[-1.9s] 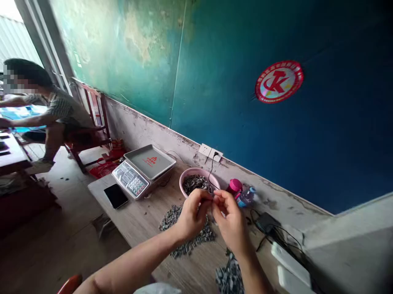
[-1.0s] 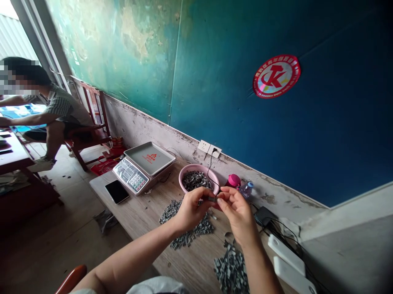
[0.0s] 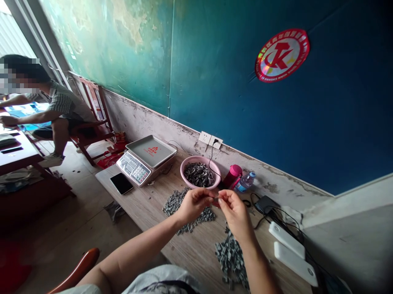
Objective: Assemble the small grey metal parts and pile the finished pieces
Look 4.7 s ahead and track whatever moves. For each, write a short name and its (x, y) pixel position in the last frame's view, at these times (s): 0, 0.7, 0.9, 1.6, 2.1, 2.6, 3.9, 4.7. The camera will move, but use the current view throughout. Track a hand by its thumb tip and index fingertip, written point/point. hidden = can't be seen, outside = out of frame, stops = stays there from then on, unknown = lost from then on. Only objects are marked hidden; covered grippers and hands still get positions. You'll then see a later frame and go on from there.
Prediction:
small grey metal clip: (217, 198) (224, 249) hidden hidden hidden hidden hidden hidden
small grey metal clip: hidden (231, 223) (227, 222) (218, 219) (217, 207) (212, 189) (218, 193) (213, 195)
tiny metal spring: hidden hidden hidden (195, 219) (204, 202) (210, 190) hidden hidden
left hand: (215, 198)/(214, 198) (188, 243)/(192, 238) (185, 235)/(191, 230) (196, 227)/(196, 229) (208, 202)/(203, 202) (214, 192)/(211, 189) (218, 198)/(216, 196) (217, 203)/(215, 190)
right hand: (220, 198)/(220, 194) (225, 247)/(223, 249) (231, 226)/(224, 221) (218, 214)/(220, 219) (218, 205)/(220, 207) (214, 191)/(214, 192) stops

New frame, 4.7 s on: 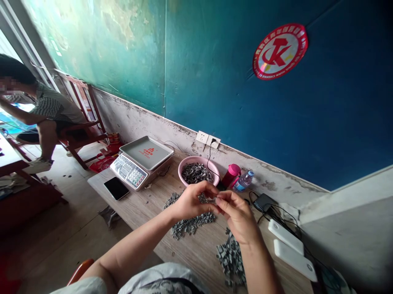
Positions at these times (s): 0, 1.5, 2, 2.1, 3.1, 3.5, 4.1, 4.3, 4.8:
left hand: (219, 209)/(216, 194) (218, 208)/(218, 202) (211, 193)/(210, 190) (211, 192)/(209, 189) (212, 198)/(208, 196) (214, 200)/(210, 194) (212, 202)/(213, 198) (213, 203)/(215, 197) (212, 204)/(218, 202)
right hand: (218, 198)/(219, 198) (213, 202)/(220, 199) (221, 196)/(220, 190) (218, 196)/(219, 190) (218, 197)/(215, 194) (218, 197)/(218, 193) stops

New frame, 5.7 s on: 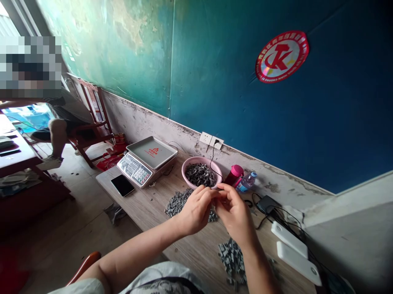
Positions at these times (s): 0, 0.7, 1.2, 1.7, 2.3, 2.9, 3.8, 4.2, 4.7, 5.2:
small grey metal clip: (216, 192) (215, 190) (212, 193) (213, 198) (212, 199) (205, 212) hidden hidden hidden hidden
small grey metal clip: hidden hidden hidden hidden hidden hidden hidden (226, 228) (217, 200) (210, 193)
tiny metal spring: hidden hidden hidden hidden hidden hidden hidden (187, 221) (205, 198) (208, 192)
left hand: (212, 202)/(222, 198) (209, 201)/(218, 192) (206, 196)/(209, 191) (215, 206)/(215, 199) (212, 201)/(213, 196) (205, 215)/(206, 213) (184, 233)/(186, 235) (187, 227)/(188, 230) (205, 195)/(204, 198) (209, 191)/(208, 191)
right hand: (216, 199)/(218, 185) (213, 197)/(215, 183) (213, 198)/(215, 184) (216, 198)/(217, 187) (220, 196)/(222, 187) (209, 211)/(211, 211) (229, 231)/(228, 230) (227, 217)/(227, 221) (220, 195)/(222, 197) (213, 194)/(213, 193)

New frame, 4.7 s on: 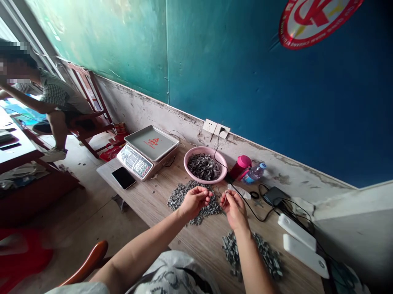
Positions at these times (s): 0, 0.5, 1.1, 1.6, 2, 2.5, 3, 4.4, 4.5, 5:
small grey metal clip: (222, 196) (214, 193) (216, 201) (213, 203) (213, 204) (212, 206) (208, 205) (211, 205) (214, 201) (210, 200)
left hand: (208, 192)/(207, 193) (212, 192)/(211, 190) (213, 198)/(215, 194) (210, 200)/(214, 197) (212, 202)/(215, 200) (211, 208)/(214, 204) (210, 205)/(213, 201) (213, 206)/(215, 201) (213, 205)/(215, 200) (207, 203)/(207, 201)
right hand: (226, 192)/(227, 193) (218, 194)/(218, 191) (222, 201)/(223, 197) (217, 202)/(218, 196) (216, 202)/(218, 199) (213, 205)/(210, 200) (213, 202)/(212, 201) (210, 205)/(218, 200) (213, 201)/(217, 199) (216, 204)/(213, 205)

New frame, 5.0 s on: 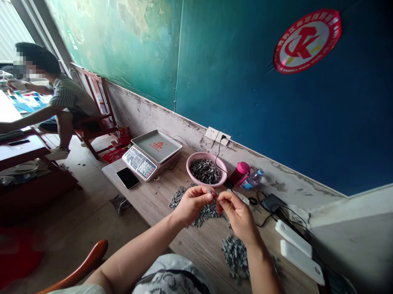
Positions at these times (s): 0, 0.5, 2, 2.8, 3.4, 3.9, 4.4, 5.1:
small grey metal clip: (216, 196) (218, 195) (221, 201) (215, 210) (210, 241) hidden hidden hidden
left hand: (214, 197)/(213, 196) (220, 199)/(212, 192) (222, 206)/(221, 201) (217, 214)/(217, 211) (208, 243)/(207, 239) (199, 230)/(201, 230) (201, 226)/(203, 226) (202, 222)/(203, 221)
right hand: (221, 199)/(218, 202) (222, 194)/(222, 193) (223, 203)/(224, 193) (217, 209)/(217, 205) (212, 238)/(212, 238) (229, 224)/(225, 222) (225, 217)/(224, 216) (225, 215)/(226, 215)

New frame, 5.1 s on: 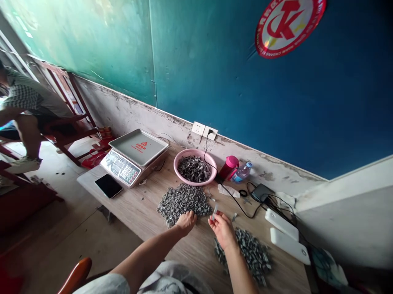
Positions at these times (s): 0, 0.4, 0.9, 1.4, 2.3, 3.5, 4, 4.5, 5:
small grey metal clip: (215, 211) (212, 208) (202, 194) (200, 201) (201, 207) (201, 204) (201, 212) (198, 208) (195, 201)
tiny metal spring: (193, 214) (194, 209) (198, 197) (197, 195) hidden hidden hidden hidden hidden
left hand: (193, 222)/(194, 220) (196, 209)/(197, 208) (200, 198)/(199, 197) (197, 194)/(196, 194) (198, 206)/(197, 194) (203, 209)/(202, 202) (204, 217)/(204, 208) (204, 215)/(206, 209) (200, 204)/(200, 199)
right hand: (214, 214)/(216, 214) (210, 211)/(213, 211) (202, 198)/(202, 195) (202, 207)/(200, 202) (204, 209)/(204, 206) (210, 206)/(207, 200) (204, 210)/(206, 211) (202, 207)/(209, 205) (203, 199)/(202, 194)

